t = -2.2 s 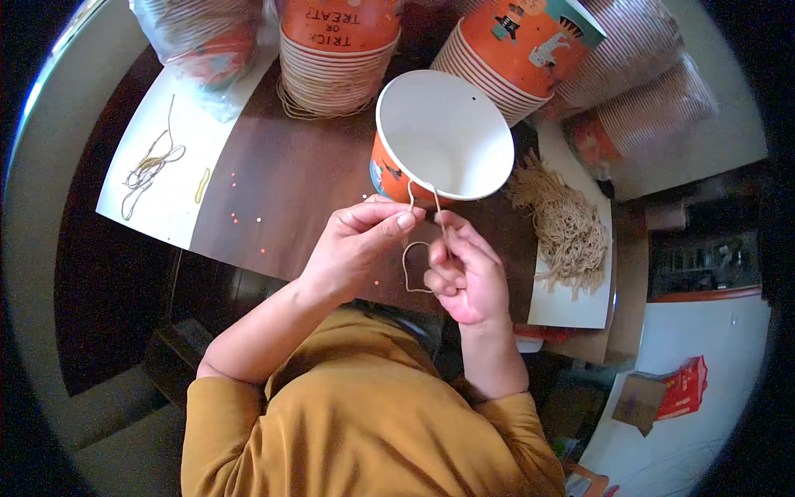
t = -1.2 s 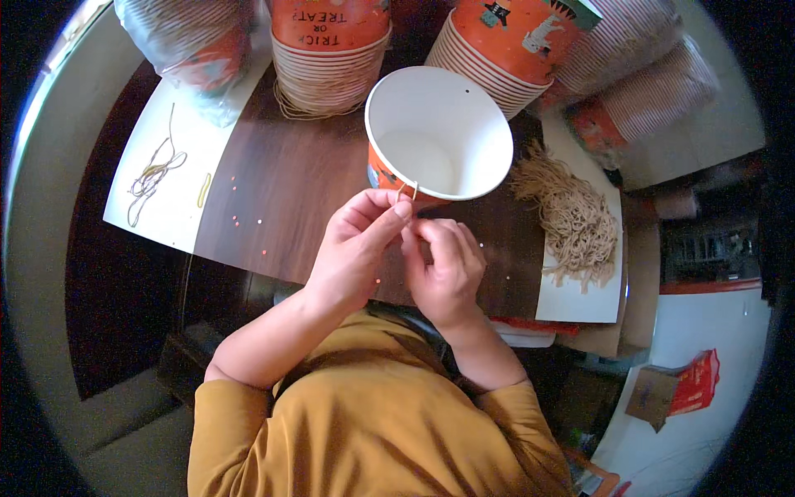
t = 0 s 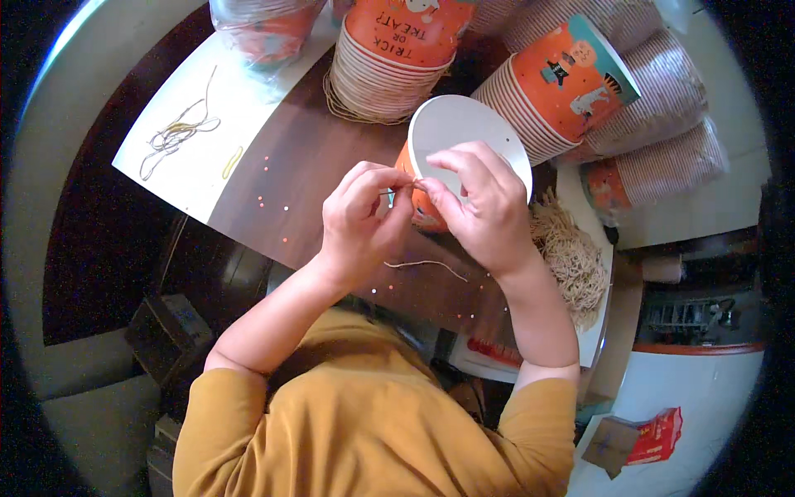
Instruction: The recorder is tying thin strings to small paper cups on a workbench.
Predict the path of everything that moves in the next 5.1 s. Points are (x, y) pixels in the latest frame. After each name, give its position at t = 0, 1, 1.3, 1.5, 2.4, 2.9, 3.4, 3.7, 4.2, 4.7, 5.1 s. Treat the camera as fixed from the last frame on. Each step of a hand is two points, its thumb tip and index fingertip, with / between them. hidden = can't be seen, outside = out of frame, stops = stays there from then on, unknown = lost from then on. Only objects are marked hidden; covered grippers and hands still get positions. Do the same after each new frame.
thin beige string: (410, 189) (411, 192) (412, 194) (411, 195) (420, 194) (421, 191) (421, 200) (420, 197) (417, 205) (421, 216) (423, 215)
left hand: (407, 188)/(403, 180) (406, 192)/(407, 181) (410, 194)/(408, 183) (408, 193)/(405, 183) (412, 198)/(406, 189) (414, 203)/(415, 189) (413, 212)/(409, 198) (411, 206)/(411, 196) (407, 213)/(407, 207) (407, 218)/(410, 213) (405, 221)/(408, 214)
right hand: (431, 184)/(437, 164) (424, 198)/(421, 180) (427, 194)/(416, 179) (425, 197)/(417, 183) (431, 193)/(435, 197) (429, 195)/(431, 195) (431, 194)/(435, 196) (432, 203)/(435, 195) (440, 206)/(440, 194) (440, 208)/(438, 196) (438, 214)/(438, 202)

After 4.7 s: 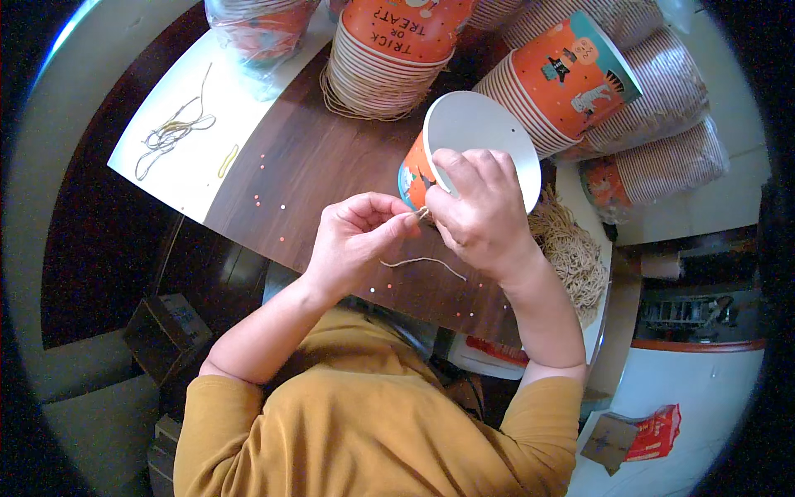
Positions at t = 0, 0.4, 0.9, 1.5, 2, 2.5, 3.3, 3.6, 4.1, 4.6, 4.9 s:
orange Halloween paper cup: (471, 148) (471, 151) (473, 153) (476, 155) (477, 157) (480, 158) (470, 176) (471, 193) (494, 184) (497, 184) (486, 178)
thin beige string: (420, 215) (422, 213) (425, 212) (432, 211) (426, 213) (418, 221) (430, 305) (464, 326) (466, 298) (545, 230) (522, 219)
left hand: (406, 217)/(408, 212) (404, 220)/(406, 212) (407, 216)/(409, 211) (425, 217)/(422, 208) (415, 221)/(408, 220) (414, 223)/(414, 213) (413, 325)/(408, 324) (442, 353)/(438, 351) (420, 345)/(433, 335) (453, 217)/(432, 242) (431, 216)/(414, 248)
right hand: (439, 207)/(437, 195) (437, 213)/(437, 201) (445, 208)/(444, 196) (442, 206)/(448, 197) (448, 204)/(451, 197) (438, 222)/(433, 206) (463, 243)/(457, 229) (487, 264)/(489, 256) (520, 267)/(530, 242) (576, 236)/(566, 244) (569, 218)/(569, 228)

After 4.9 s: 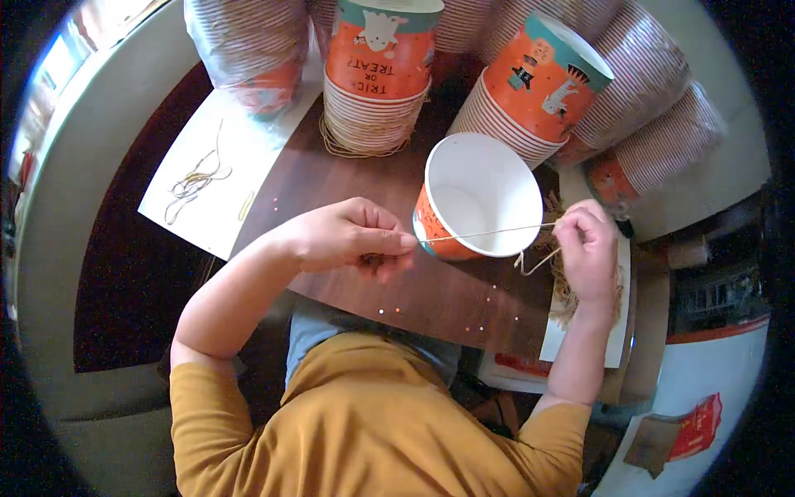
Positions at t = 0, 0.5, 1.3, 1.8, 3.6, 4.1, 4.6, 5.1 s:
orange Halloween paper cup: (477, 196) (484, 191) (478, 204) (497, 250) (488, 252) (488, 235) (494, 264) (491, 230)
thin beige string: (509, 230) (465, 244) (527, 259) (459, 201) (446, 255) (473, 266) (420, 230) (434, 249)
left hand: (417, 238)/(407, 268) (444, 237)/(437, 266) (447, 147)/(439, 126) (432, 219)/(428, 184) (406, 241)/(402, 243) (429, 248)/(436, 254) (425, 251)/(433, 248) (419, 247)/(423, 253)
right hand: (562, 222)/(564, 232) (442, 257)/(433, 228) (493, 168)/(497, 164) (473, 201)/(477, 208) (445, 296)/(466, 263) (485, 279)/(495, 269) (423, 212)/(434, 193) (463, 281)/(465, 268)

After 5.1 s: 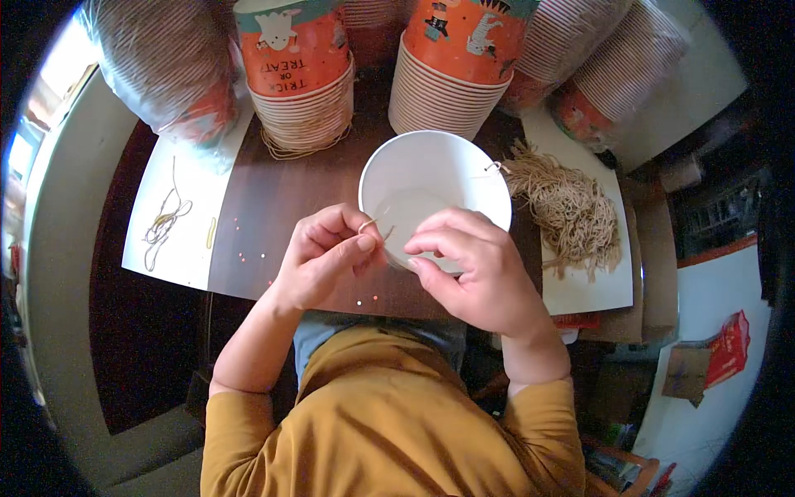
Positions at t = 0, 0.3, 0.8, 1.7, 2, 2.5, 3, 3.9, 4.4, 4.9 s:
orange Halloween paper cup: (434, 200) (438, 198) (425, 210) (323, 169) (280, 173) (299, 166) (323, 163) (294, 167) (285, 178) (309, 167)
thin beige string: (383, 234) (384, 238) (396, 267) (324, 221) (298, 216) (293, 223) (314, 222) (292, 226) (267, 222) (239, 209)
left hand: (366, 235)/(373, 240) (373, 240)/(378, 243) (368, 266)/(368, 259) (314, 246)/(306, 242) (293, 243)/(292, 242) (298, 249)/(293, 245) (307, 254)/(302, 243) (305, 263)/(306, 263) (303, 260)/(307, 258) (224, 243)/(242, 255)
right hand: (421, 260)/(418, 246) (403, 251)/(396, 233) (397, 293)/(397, 280) (341, 251)/(340, 238) (315, 246)/(303, 239) (328, 231)/(309, 230) (328, 237)/(310, 233) (354, 213)/(333, 217) (347, 234)/(357, 190) (346, 238)/(342, 232)

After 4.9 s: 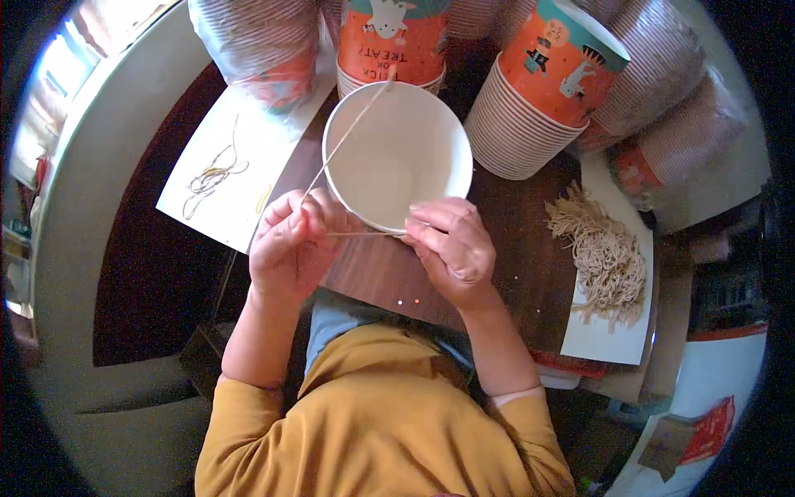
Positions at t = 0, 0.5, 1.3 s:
orange Halloween paper cup: (397, 158) (432, 164) (324, 7)
thin beige string: (316, 180) (345, 187) hidden
left hand: (297, 210)/(311, 227) (305, 227)/(309, 244) (248, 65)/outside
right hand: (410, 236)/(411, 229) (418, 252)/(422, 223) (453, 76)/outside

